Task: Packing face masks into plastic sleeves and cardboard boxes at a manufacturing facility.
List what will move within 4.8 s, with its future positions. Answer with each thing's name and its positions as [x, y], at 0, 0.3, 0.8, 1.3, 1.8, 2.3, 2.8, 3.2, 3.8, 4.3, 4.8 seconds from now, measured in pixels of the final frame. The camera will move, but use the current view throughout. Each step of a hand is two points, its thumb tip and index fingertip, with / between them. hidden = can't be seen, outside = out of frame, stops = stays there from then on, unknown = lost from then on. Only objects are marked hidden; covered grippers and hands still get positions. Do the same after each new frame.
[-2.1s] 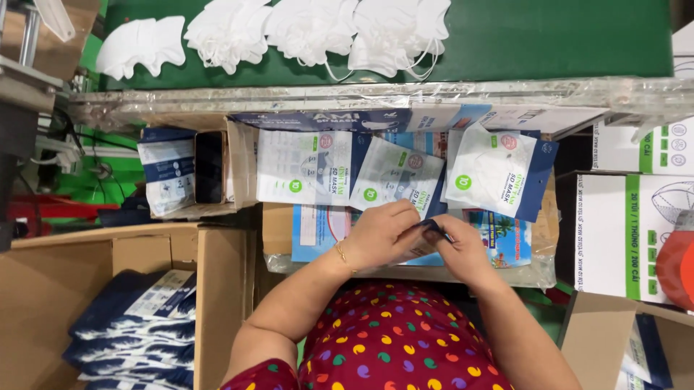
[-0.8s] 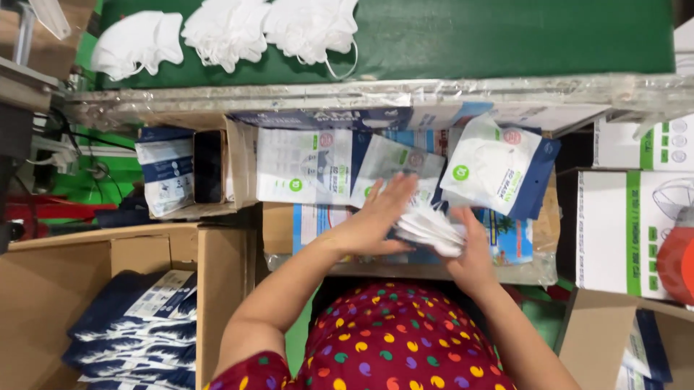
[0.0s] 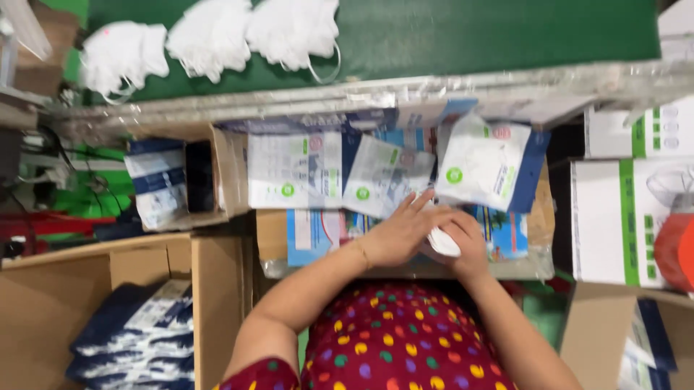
stack of filled mask sleeves: [477, 175] [477, 175] [477, 175] [477, 175] [477, 175] [477, 175] [477, 175] [477, 175] [477, 175] [492, 185] [473, 221]
stack of white masks: [442, 241] [483, 308] [450, 247] [438, 256] [431, 236] hidden hidden hidden hidden hidden hidden
white and navy plastic sleeve: [388, 175] [388, 185] [391, 179] [388, 195] [377, 236] [394, 250] [412, 266] [416, 263] [553, 190] hidden hidden
white and navy plastic sleeve: hidden hidden hidden hidden [393, 200] [393, 200] [393, 200] [396, 206] [292, 206] stops
left hand: [420, 242]/[449, 220] [408, 210]/[417, 191] [428, 209]/[429, 195] [417, 221]/[408, 219] [413, 245]/[407, 237] [420, 233]/[417, 232] [417, 251]/[409, 246] [378, 189]/[363, 175] [381, 185]/[369, 156] [471, 185]/[442, 155] [433, 250]/[433, 180]
right hand: [438, 239]/[440, 225] [488, 279]/[476, 267] [457, 255]/[457, 236] [428, 264]/[432, 246] [420, 254]/[418, 240] [417, 273]/[415, 262] [428, 259]/[423, 249] [458, 258]/[454, 253] [589, 196]/[578, 195] [510, 185]/[544, 162] [476, 243]/[496, 210]

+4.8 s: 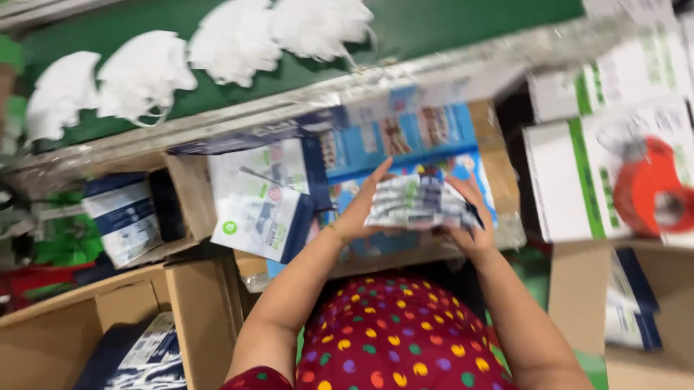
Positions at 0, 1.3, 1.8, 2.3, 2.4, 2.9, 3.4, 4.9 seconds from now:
stack of filled mask sleeves: [421, 204] [617, 283] [653, 285] [659, 301] [659, 301] hidden hidden hidden
white and navy plastic sleeve: [264, 220] [264, 220] [264, 220] [264, 220] [264, 220] [257, 209] [254, 188] [257, 194]
stack of white masks: [321, 24] [321, 24] [321, 24] [321, 24] [321, 24] [321, 24] [321, 24] [375, 206]
left hand: [402, 238]/[390, 169] [439, 219]/[442, 195] [447, 220]/[451, 195] [427, 228]/[431, 206] [394, 228]/[396, 204] [307, 219]/[274, 181] [296, 191]/[266, 166] [365, 227]/[367, 174]
right hand: [443, 223]/[454, 187] [652, 271]/[652, 272] [619, 287]/[620, 262] [612, 306]/[632, 307] [603, 312]/[624, 310] [526, 249]/[539, 229] [398, 231]/[398, 219] [376, 223]/[383, 185]

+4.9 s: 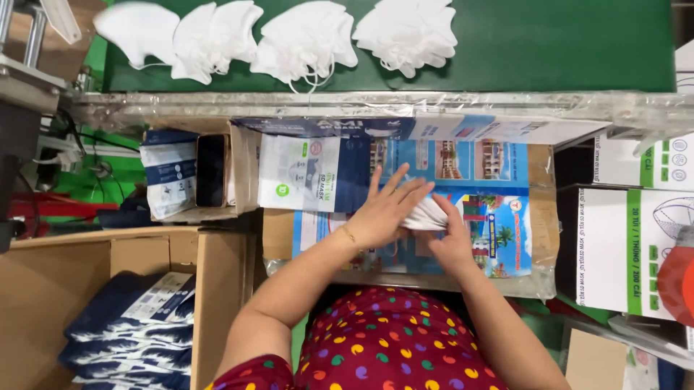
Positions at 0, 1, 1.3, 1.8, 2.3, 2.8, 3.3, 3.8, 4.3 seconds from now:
white and navy plastic sleeve: [312, 174] [310, 169] [381, 182] [390, 219] [399, 227] [427, 213] [486, 172] stops
stack of white masks: [406, 35] [406, 35] [406, 35] [406, 35] [406, 35] [406, 35] [434, 20] [405, 213] [422, 221]
left hand: [409, 233]/[428, 182] [343, 169]/[338, 172] [393, 210]/[382, 205] [396, 190]/[393, 173] [405, 197]/[398, 192] [415, 163]/[415, 157] [416, 51]/[415, 29] [390, 232]/[397, 177] [382, 203]/[389, 173]
right hand: [418, 231]/[435, 195] [426, 221]/[424, 206] [416, 201]/[418, 190] [416, 227]/[413, 215] [422, 229]/[422, 210] [467, 208]/[464, 207] [511, 203]/[540, 180] [414, 229]/[422, 198] [437, 235]/[431, 221]

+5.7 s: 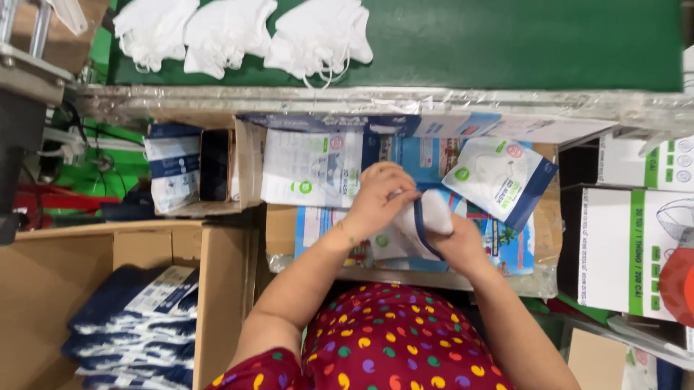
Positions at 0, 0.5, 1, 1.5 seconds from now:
white and navy plastic sleeve: [403, 231] [407, 242] [422, 243] [504, 171]
left hand: [416, 196]/[417, 190] [426, 214]/[419, 204] [444, 216]/[440, 212] [467, 197]/[461, 174]
right hand: [424, 235]/[424, 225] [432, 236]/[435, 217] [456, 233]/[453, 231] [530, 170]/[534, 175]

